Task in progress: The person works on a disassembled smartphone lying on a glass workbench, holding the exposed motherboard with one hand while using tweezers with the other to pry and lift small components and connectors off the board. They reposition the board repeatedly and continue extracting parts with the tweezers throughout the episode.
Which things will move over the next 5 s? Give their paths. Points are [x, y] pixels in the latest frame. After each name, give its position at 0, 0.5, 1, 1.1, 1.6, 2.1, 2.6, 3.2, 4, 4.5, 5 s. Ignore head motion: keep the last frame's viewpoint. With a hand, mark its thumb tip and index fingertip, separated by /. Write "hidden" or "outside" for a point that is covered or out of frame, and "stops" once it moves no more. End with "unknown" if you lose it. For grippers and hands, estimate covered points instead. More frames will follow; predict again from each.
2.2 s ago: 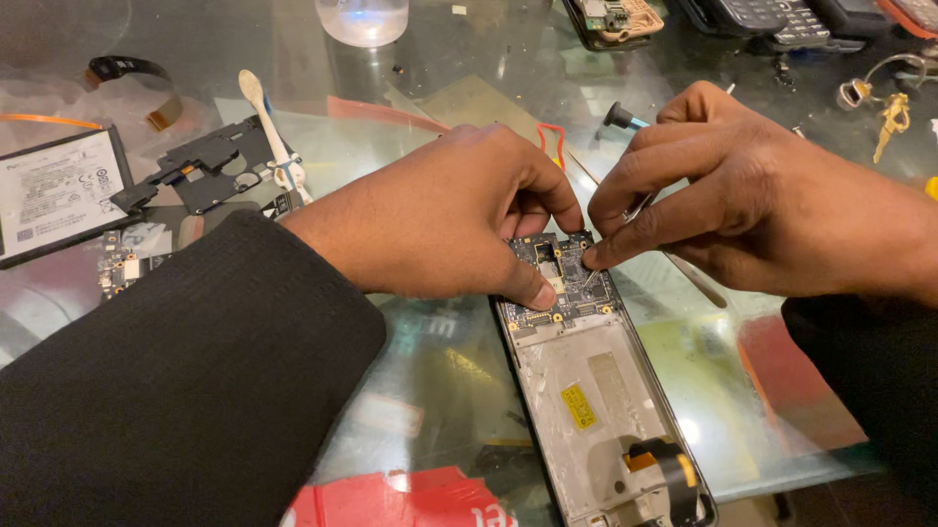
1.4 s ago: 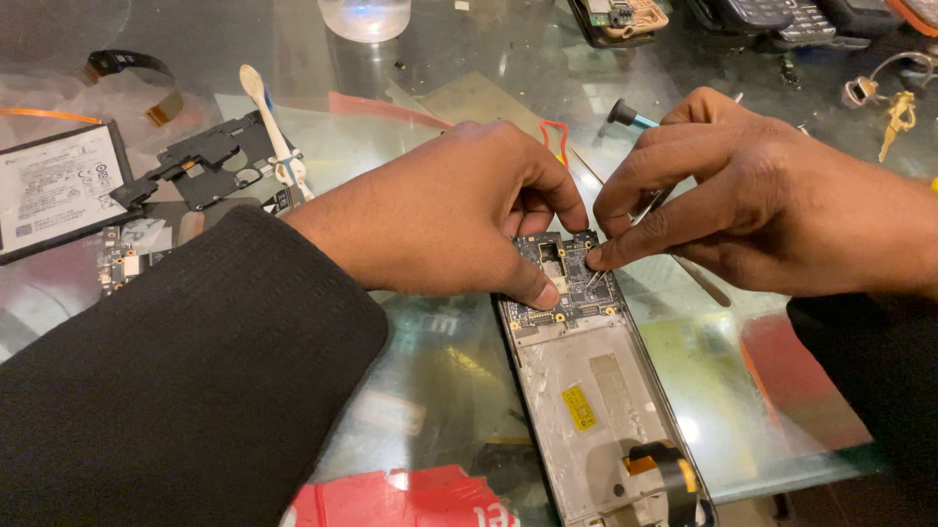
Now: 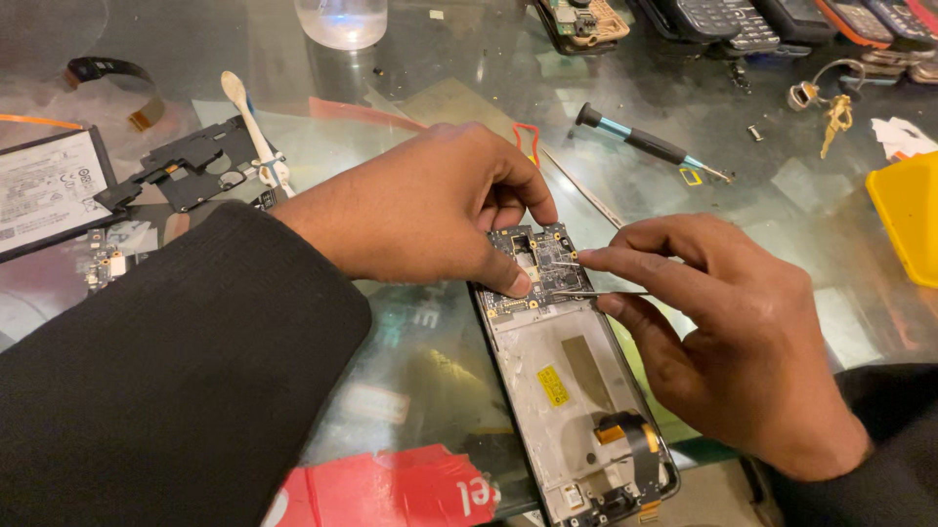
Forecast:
black phone motherboard: [529, 269] [578, 393] [534, 422] [525, 424] [512, 438] [500, 457] [494, 429] [492, 431] [458, 424] [464, 409] [442, 428]
metal tweezers: [652, 290] [731, 439] [702, 485] [692, 492] [709, 512] outside [675, 491] [677, 492] [624, 487] [612, 464] [590, 486]
left hand: [514, 296]/[537, 230] [561, 422]/[584, 353] [515, 456]/[541, 376] [509, 459]/[532, 378] [486, 475]/[520, 382] [476, 501]/[510, 395] [475, 468]/[505, 376] [470, 471]/[500, 379] [438, 458]/[466, 368] [445, 442]/[474, 360] [418, 462]/[450, 375]
right hand: [612, 302]/[591, 253] [679, 427]/[656, 402] [648, 469]/[616, 443] [637, 469]/[609, 448] [637, 477]/[613, 458] [625, 507]/[596, 467] [615, 475]/[583, 438] [609, 466]/[590, 442] [558, 466]/[535, 438] [567, 443]/[540, 417] [533, 468]/[510, 437]

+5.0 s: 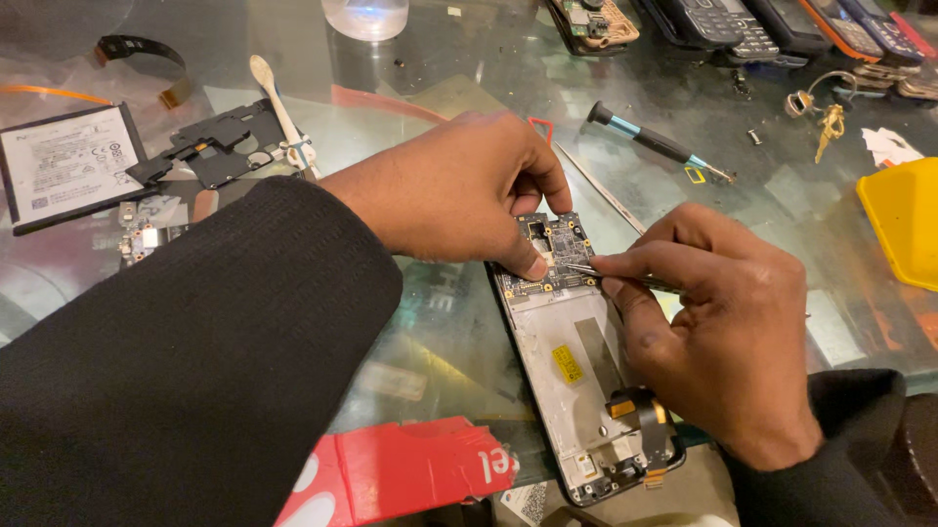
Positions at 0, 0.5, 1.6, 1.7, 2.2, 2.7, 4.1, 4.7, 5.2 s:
black phone motherboard: [547, 255] [560, 249] [568, 246] [568, 244] [573, 241] [579, 236] [630, 211] stops
metal tweezers: [671, 285] [685, 281] [703, 270] [701, 267] [703, 271] [745, 230] [727, 228] [699, 232] [701, 232]
left hand: [530, 278]/[551, 216] [543, 272]/[563, 213] [552, 267]/[573, 209] [551, 265]/[572, 207] [558, 265]/[578, 205] [565, 257]/[582, 200] [628, 226]/[646, 184] [622, 222]/[640, 183] [621, 223]/[638, 184]
right hand: [620, 284]/[604, 257] [631, 276]/[618, 249] [653, 265]/[648, 236] [651, 263]/[646, 233] [647, 273]/[635, 239] [700, 225]/[710, 181] [686, 225]/[687, 192] [664, 232]/[662, 210] [664, 233]/[662, 211]

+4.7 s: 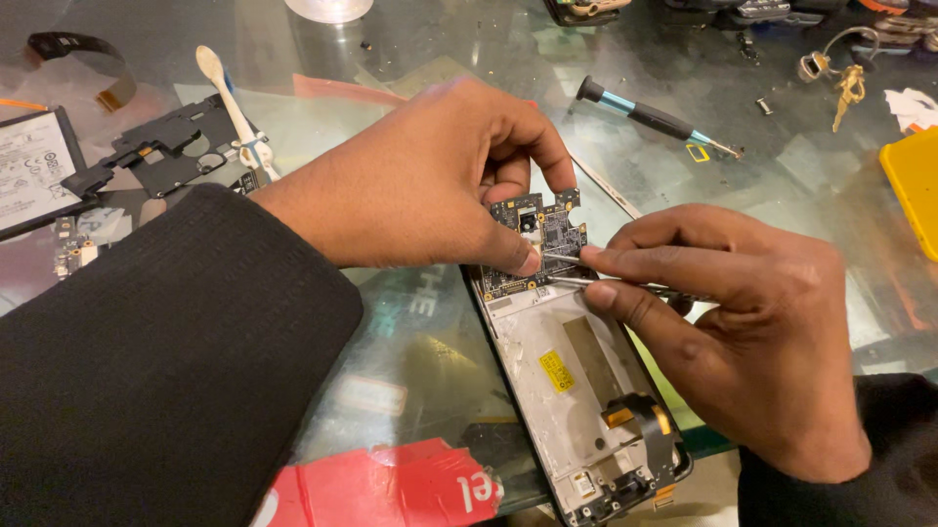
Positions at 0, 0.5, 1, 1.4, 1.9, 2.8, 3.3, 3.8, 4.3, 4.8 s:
black phone motherboard: [531, 244] [536, 244] [539, 242] [540, 242] [528, 241] [546, 234] [553, 224] [559, 215] [551, 216] [560, 213]
metal tweezers: [657, 287] [657, 288] [661, 287] [664, 284] [670, 287] [721, 277] [727, 259] [745, 230] [712, 245] [734, 228]
left hand: [527, 272]/[557, 202] [526, 271]/[556, 203] [531, 267]/[561, 198] [528, 267]/[562, 201] [522, 270]/[555, 195] [535, 261]/[570, 185] [541, 260]/[577, 173] [549, 250]/[587, 163] [542, 248]/[579, 167] [550, 246]/[586, 164]
right hand: [599, 284]/[593, 248] [598, 288]/[590, 253] [601, 286]/[594, 251] [605, 285]/[597, 241] [600, 279]/[600, 227] [633, 282]/[633, 198] [674, 276]/[637, 194] [670, 233]/[679, 160] [651, 240]/[651, 184] [668, 230]/[671, 161]

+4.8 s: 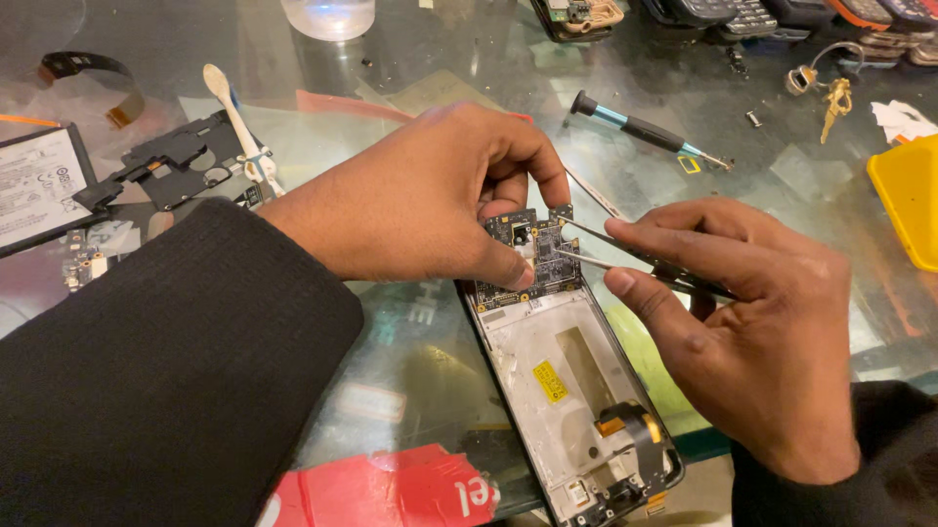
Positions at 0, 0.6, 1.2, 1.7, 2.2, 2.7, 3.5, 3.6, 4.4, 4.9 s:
black phone motherboard: [526, 256] [522, 251] [598, 253] [612, 263] [603, 267] [592, 268] [569, 258] [563, 253] [550, 244] [552, 244]
metal tweezers: [668, 272] [680, 266] [736, 265] [745, 255] [762, 262] [739, 264] [711, 260] [688, 270] [665, 302] [704, 303]
left hand: [517, 285]/[548, 215] [522, 263]/[550, 212] [605, 250]/[626, 201] [604, 268]/[635, 215] [542, 229]/[622, 208] [530, 222]/[611, 213] [526, 215]/[584, 207] [518, 206]/[570, 202] [512, 215]/[547, 198] [512, 216]/[548, 196]
right hand: [616, 271]/[617, 215] [629, 274]/[636, 217] [649, 275]/[653, 230] [654, 260]/[664, 245] [659, 278]/[665, 254] [642, 275]/[653, 256] [631, 259]/[638, 167] [601, 303]/[621, 173] [601, 292]/[583, 237] [625, 273]/[626, 211]

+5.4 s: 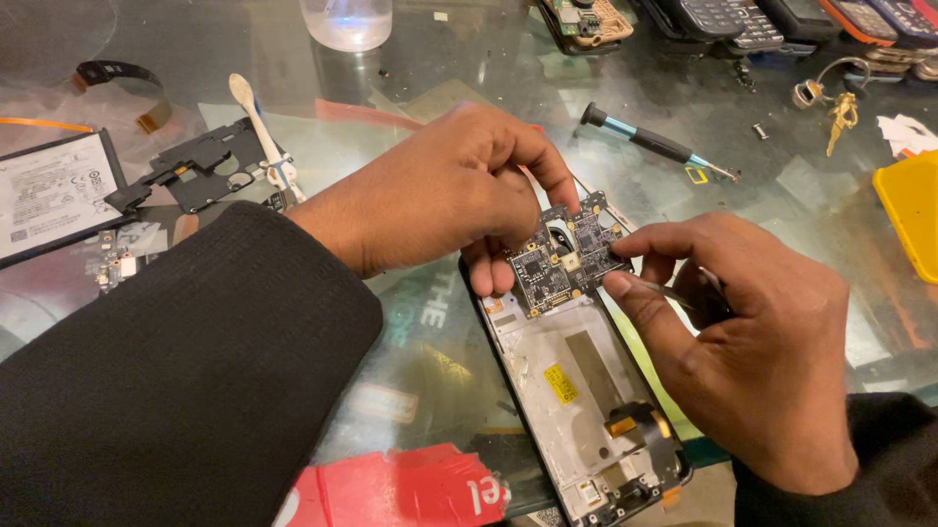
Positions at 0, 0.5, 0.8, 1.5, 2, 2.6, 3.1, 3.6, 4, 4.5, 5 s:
black phone motherboard: [567, 256] [562, 260] [571, 260] [567, 260] [546, 233] [570, 193] [584, 226] [551, 217] [580, 204] [573, 204] [563, 214]
metal tweezers: [698, 300] [694, 303] [708, 311] [696, 315] [708, 292] [762, 267] [918, 163] [656, 131] [662, 131] [651, 137] [634, 147]
left hand: [524, 225]/[565, 216] [520, 214]/[565, 216] [530, 212]/[576, 214] [526, 210]/[577, 216] [573, 243]/[558, 193] [623, 195]/[594, 151] [584, 224]/[608, 191] [549, 208]/[559, 194] [589, 202]/[596, 190] [588, 208]/[573, 198] [567, 210]/[567, 204]
right hand: [616, 274]/[632, 241] [613, 281]/[629, 249] [624, 284]/[652, 243] [618, 294]/[630, 239] [607, 280]/[631, 212] [636, 256]/[668, 182] [747, 192]/[726, 119] [617, 199]/[594, 193] [634, 193]/[627, 190] [624, 198]/[617, 195] [623, 204]/[603, 199]

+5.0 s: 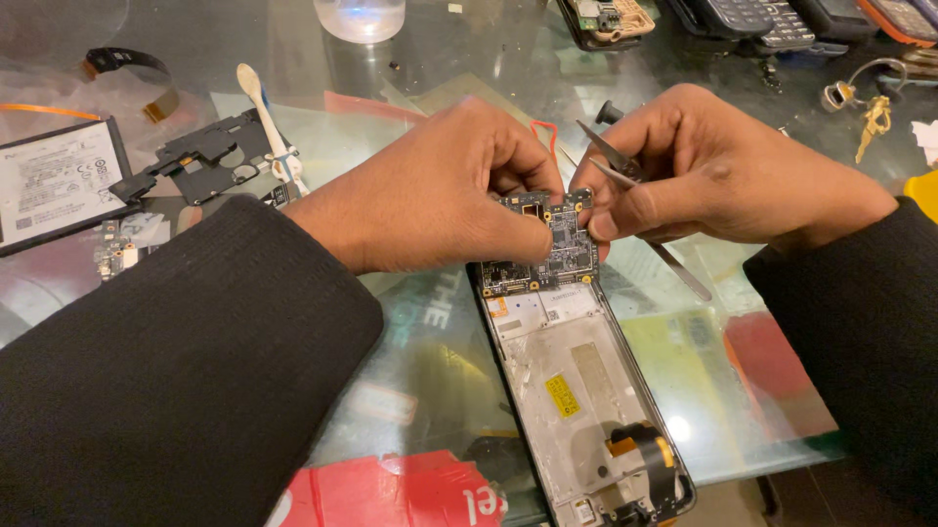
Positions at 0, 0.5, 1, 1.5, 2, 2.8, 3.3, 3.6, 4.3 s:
black phone motherboard: [538, 243] [544, 240] [556, 224] [589, 214] [611, 215] [601, 232] [611, 231] [615, 232] [621, 226]
metal tweezers: [624, 167] [628, 162] [656, 145] [707, 101] [745, 111] [737, 106] [747, 108] [748, 112] [766, 87]
left hand: [537, 243]/[541, 234] [549, 239]/[556, 225] [550, 226]/[575, 207] [554, 184]/[644, 152] [578, 196]/[594, 166] [562, 184]/[593, 191] [572, 181]/[599, 190] [577, 183]/[603, 193] [617, 209]/[614, 187]
right hand: [609, 233]/[587, 226] [601, 226]/[580, 222] [628, 191]/[627, 193] [639, 198]/[714, 135] [675, 192]/[752, 143] [669, 191]/[744, 139] [676, 189]/[750, 140] [677, 190]/[750, 145] [712, 114]/[647, 100]

